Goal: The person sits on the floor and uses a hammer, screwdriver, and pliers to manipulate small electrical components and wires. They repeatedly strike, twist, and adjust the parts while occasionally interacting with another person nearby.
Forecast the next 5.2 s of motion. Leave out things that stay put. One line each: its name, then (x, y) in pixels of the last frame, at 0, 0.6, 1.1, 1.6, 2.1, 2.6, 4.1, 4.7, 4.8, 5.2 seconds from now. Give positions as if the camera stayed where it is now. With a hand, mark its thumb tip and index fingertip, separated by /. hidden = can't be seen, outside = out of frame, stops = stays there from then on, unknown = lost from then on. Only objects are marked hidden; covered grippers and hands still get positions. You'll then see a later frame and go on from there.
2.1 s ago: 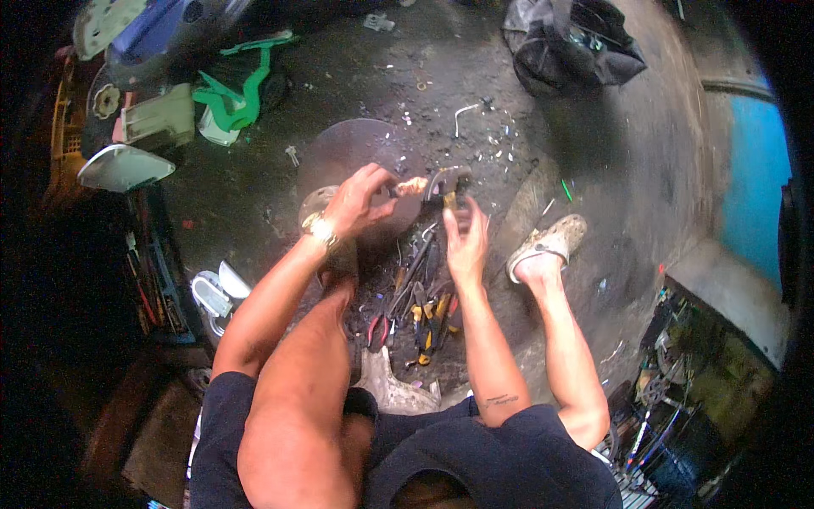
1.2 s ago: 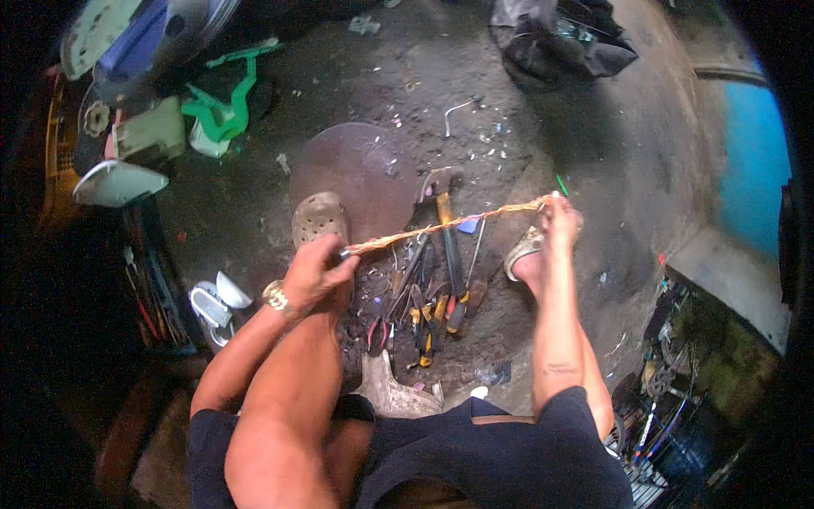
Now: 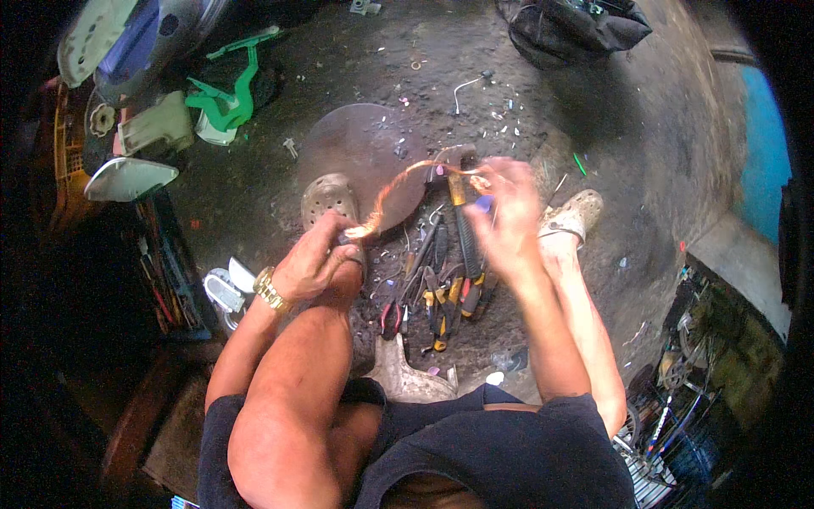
long copper wire bundle: (410, 174) (471, 182) (495, 180) (508, 182) (523, 180) (500, 177) (506, 175) (515, 177) stops
small metal and white plastic coil core: (348, 234) (338, 233) (348, 223) (350, 224) (318, 222) (332, 239) (309, 231) (309, 229) (316, 234) (361, 247)
left hand: (353, 249)/(353, 227) (338, 231)/(344, 233) (341, 214)/(349, 217) (351, 221)/(346, 212) (317, 226)/(311, 210) (333, 259)/(325, 228) (310, 247)/(303, 221) (312, 248)/(306, 222) (319, 250)/(312, 223) (353, 265)/(353, 232)
right hand: (474, 209)/(486, 163) (469, 201)/(469, 194) (379, 238)/(380, 212) (397, 232)/(403, 185) (450, 210)/(473, 159) (505, 183)/(525, 152) (530, 202)/(539, 179) (536, 201)/(531, 195) (559, 195)/(569, 178) (373, 251)/(380, 245)

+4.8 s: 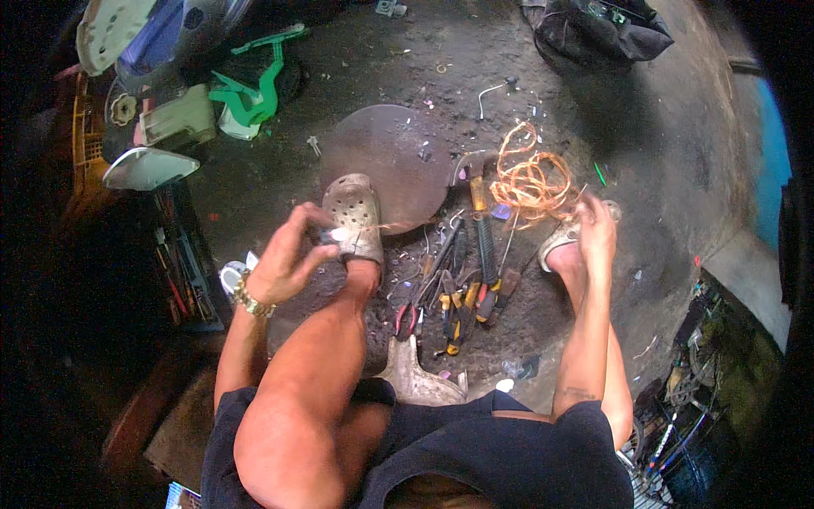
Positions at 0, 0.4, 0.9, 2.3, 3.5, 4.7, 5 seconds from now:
claw hammer with yellow and black handle: (482, 216) (482, 216) (482, 216) (482, 216) (483, 202) (419, 201) (418, 197)
small metal and white plastic coil core: (333, 235) (378, 248) (375, 257) (368, 260) (375, 178) (392, 145) (391, 140)
left hand: (336, 251)/(329, 225) (370, 267)/(370, 234) (368, 271)/(370, 242) (369, 278)/(382, 255) (366, 185)/(363, 187) (383, 159)/(380, 157) (384, 158)/(379, 157)
right hand: (573, 197)/(583, 181) (390, 253)/(397, 247) (467, 230)/(467, 235) (390, 267)/(377, 240) (453, 207)/(472, 180) (421, 207)/(435, 201) (420, 205)/(434, 199)

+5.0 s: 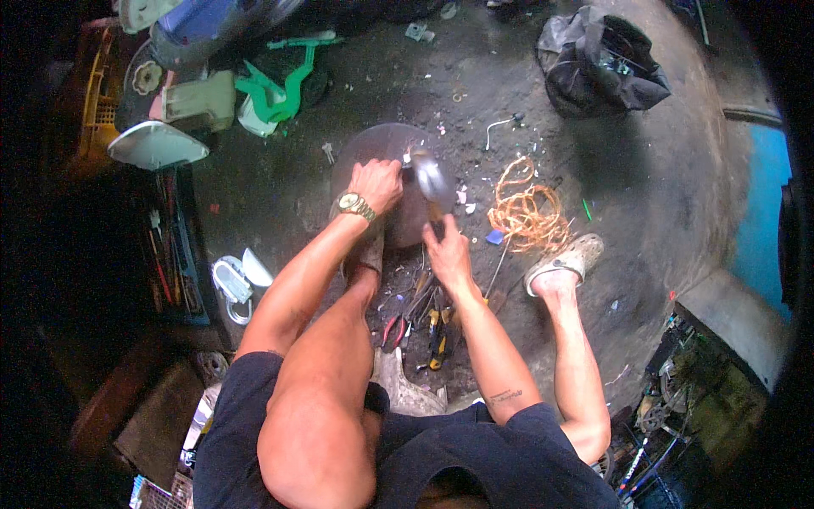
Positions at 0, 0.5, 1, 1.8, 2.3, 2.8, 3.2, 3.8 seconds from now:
claw hammer with yellow and black handle: (436, 216) (454, 254) (460, 281) (460, 281) (460, 281) hidden hidden hidden
small metal and white plastic coil core: (406, 159) (405, 160) (438, 220) (426, 215) (476, 236) (430, 227) (423, 226) (416, 209)
left hand: (397, 175)/(392, 173) (396, 177)/(389, 178) (421, 233)/(418, 214) (417, 222)/(404, 222) (359, 207)/(374, 214) (421, 239)/(425, 232) (417, 238)/(415, 225) (407, 219)/(409, 212)
right hand: (428, 224)/(440, 220) (444, 264)/(458, 259) (444, 213)/(440, 226) (435, 226)/(439, 203) (462, 244)/(478, 221) (427, 245)/(439, 219) (429, 239)/(433, 226) (420, 226)/(425, 219)

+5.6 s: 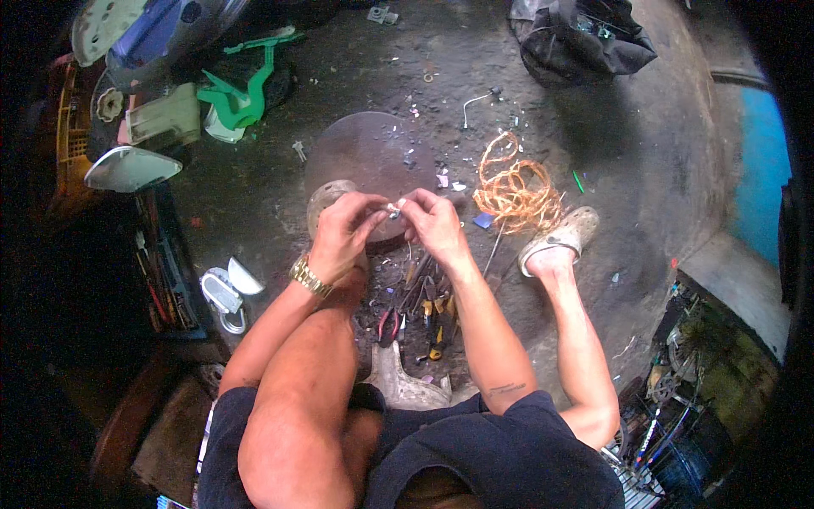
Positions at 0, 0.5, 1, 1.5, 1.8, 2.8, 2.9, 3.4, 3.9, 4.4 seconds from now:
claw hammer with yellow and black handle: hidden (449, 237) (442, 212) (435, 203) (435, 201) (464, 197) (458, 197) (445, 205) (452, 251) (446, 264)
small metal and white plastic coil core: (393, 210) (406, 164) (404, 165) (400, 167) (402, 167) (407, 163) (406, 163) (405, 166) (402, 170) (402, 197)
left hand: (382, 213)/(380, 200) (400, 172)/(395, 167) (397, 173)/(389, 169) (399, 173)/(390, 170) (397, 174)/(391, 169) (398, 169)/(394, 168) (397, 170)/(393, 167) (399, 173)/(392, 169) (395, 181)/(389, 175) (388, 205)/(388, 200)
right hand: (399, 201)/(398, 207) (440, 243)/(458, 227) (429, 208)/(439, 198) (421, 202)/(431, 194) (425, 201)/(437, 196) (440, 199)/(446, 186) (435, 198)/(441, 189) (428, 207)/(439, 194) (439, 252)/(454, 238) (425, 203)/(419, 188)

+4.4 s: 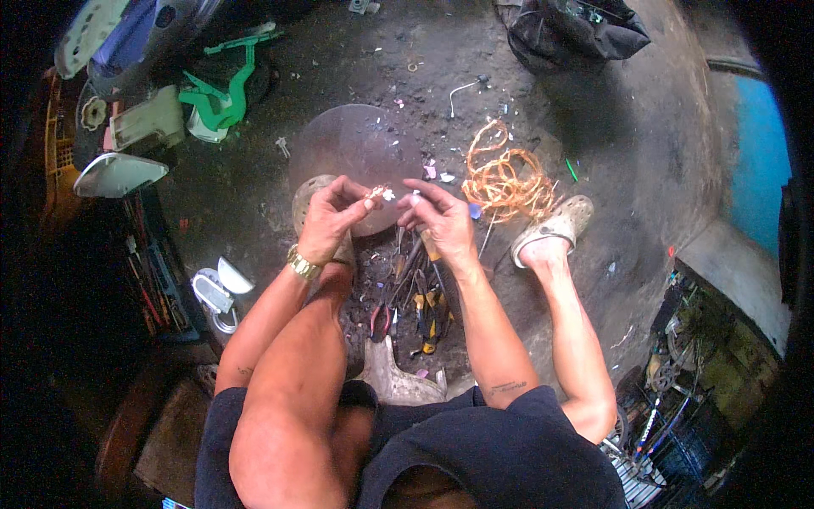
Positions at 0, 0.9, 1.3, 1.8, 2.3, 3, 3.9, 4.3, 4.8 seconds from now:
small metal and white plastic coil core: (385, 195) (414, 197) (370, 199) (384, 208) (484, 208) (422, 173) hidden hidden hidden
small tuft of copper wire: (376, 192) (374, 200) (364, 187) (368, 201) (362, 216) (242, 140) (157, 234) (254, 184) (323, 196)
left hand: (371, 204)/(371, 198) (369, 206)/(365, 199) (356, 197)/(360, 187) (366, 208)/(367, 186) (348, 217)/(352, 207) (199, 171)/(205, 152) (156, 236)/(156, 232) (252, 186)/(240, 170) (316, 197)/(313, 182)
right hand: (409, 200)/(403, 185) (412, 202)/(416, 191) (418, 210)/(420, 203) (394, 215)/(397, 208) (502, 191)/(493, 186) (445, 153)/(426, 148) (602, 187)/(600, 180) (451, 111)/(460, 80) (340, 200)/(330, 180)

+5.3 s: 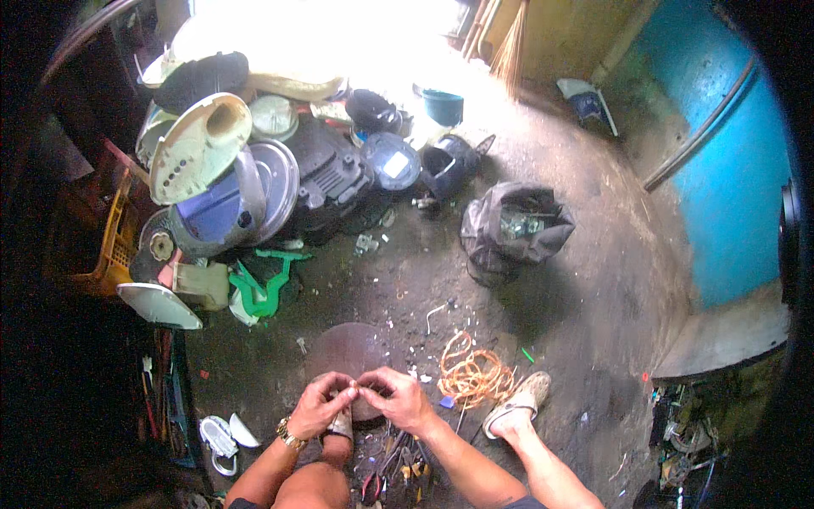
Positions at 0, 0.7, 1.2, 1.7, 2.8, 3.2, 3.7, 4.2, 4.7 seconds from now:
long copper wire bundle: (476, 375) (476, 375) (476, 375) (476, 375) (469, 370) (509, 384) (574, 501) outside outside
small tuft of copper wire: (354, 384) (319, 372) (352, 395) (370, 410) hidden hidden hidden hidden hidden
left hand: (353, 393)/(355, 385) (323, 375)/(330, 377) (357, 400)/(352, 398) (369, 419)/(368, 409) (359, 403)/(359, 391) (463, 428)/(466, 345) (628, 427)/(639, 415) outside outside
right hand: (364, 391)/(363, 379) (402, 409)/(402, 402) (365, 409)/(361, 391) (380, 416)/(378, 412) (466, 386)/(479, 371) (527, 394)/(523, 379) outside/(634, 470) outside outside

